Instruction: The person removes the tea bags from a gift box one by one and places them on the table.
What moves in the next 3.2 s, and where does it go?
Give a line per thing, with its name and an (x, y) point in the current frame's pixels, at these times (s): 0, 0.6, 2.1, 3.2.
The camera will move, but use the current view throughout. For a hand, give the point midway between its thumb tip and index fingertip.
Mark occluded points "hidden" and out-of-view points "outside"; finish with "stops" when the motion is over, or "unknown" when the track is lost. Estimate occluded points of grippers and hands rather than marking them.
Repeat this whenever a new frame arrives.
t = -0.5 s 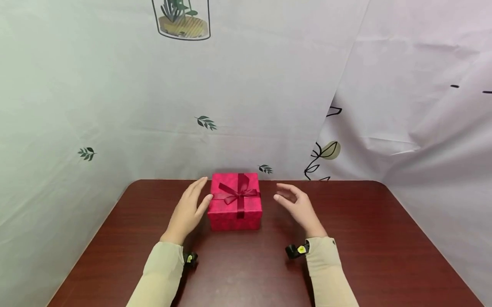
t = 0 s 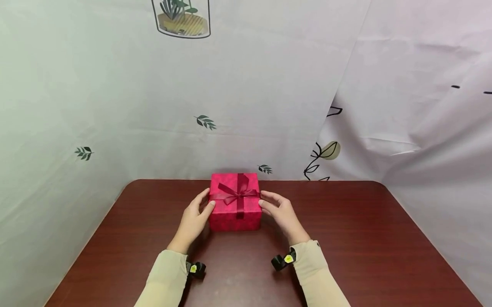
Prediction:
red gift box lid with bow: (235, 194) (234, 195) (225, 186) (187, 191)
left hand: (207, 197) (206, 199) (190, 188) (149, 186)
right hand: (257, 199) (256, 200) (249, 196) (206, 210)

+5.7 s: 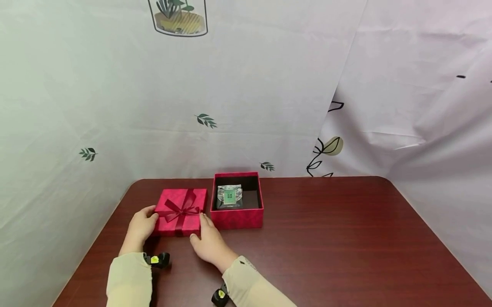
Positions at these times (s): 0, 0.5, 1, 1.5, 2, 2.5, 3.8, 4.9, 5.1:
green-label tea bag: (230, 197) (230, 197) (230, 197) (230, 197) (230, 197) (228, 197) (226, 192) (257, 182) (266, 180)
right hand: (190, 225) (199, 219) (230, 196) (240, 186) (236, 185) (237, 194) (230, 187) (269, 181) (277, 180)

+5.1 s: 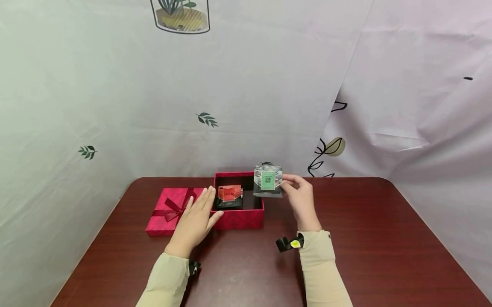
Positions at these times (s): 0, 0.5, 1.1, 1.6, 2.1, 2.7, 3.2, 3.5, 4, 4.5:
green-label tea bag: (268, 182) (283, 185) (279, 198) stops
right hand: (278, 180) (293, 184) (288, 196) (284, 198) (284, 191) (267, 185) (246, 188) (237, 185) (233, 184) (233, 187)

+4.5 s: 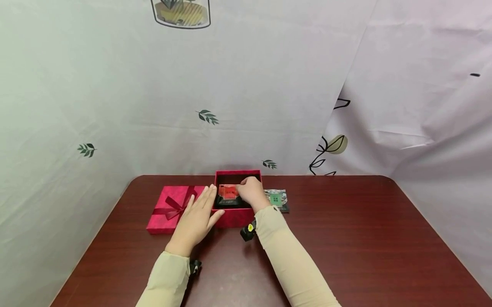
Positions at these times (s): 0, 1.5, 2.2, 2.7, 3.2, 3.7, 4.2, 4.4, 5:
red tea bag: (229, 194) (229, 192) (230, 188) (247, 182) (268, 181) (285, 180) (301, 187) (305, 190) (303, 199)
right hand: (234, 186) (231, 188) (233, 183) (253, 180) (277, 180) (296, 177) (311, 182) (315, 185) (312, 195)

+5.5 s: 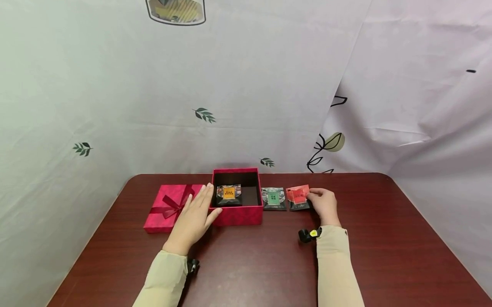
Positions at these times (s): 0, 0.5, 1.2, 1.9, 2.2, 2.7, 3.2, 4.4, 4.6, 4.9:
right hand: (308, 194) (307, 186) (270, 181) (242, 185) (232, 181) (231, 187) (229, 191) stops

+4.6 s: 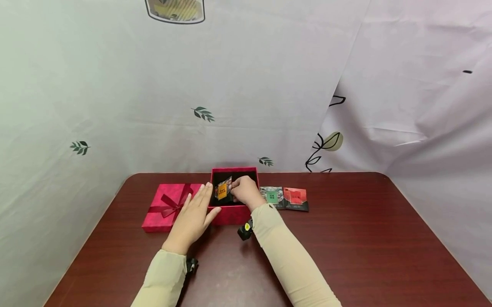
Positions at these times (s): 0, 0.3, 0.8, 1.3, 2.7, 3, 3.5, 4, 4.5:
orange-label tea bag: (223, 191) (223, 190) (224, 184) (235, 177) (308, 180) (318, 186) (322, 198) stops
right hand: (226, 191) (226, 189) (228, 181) (245, 178) (322, 181) (330, 187) (335, 198) (334, 201) (336, 195)

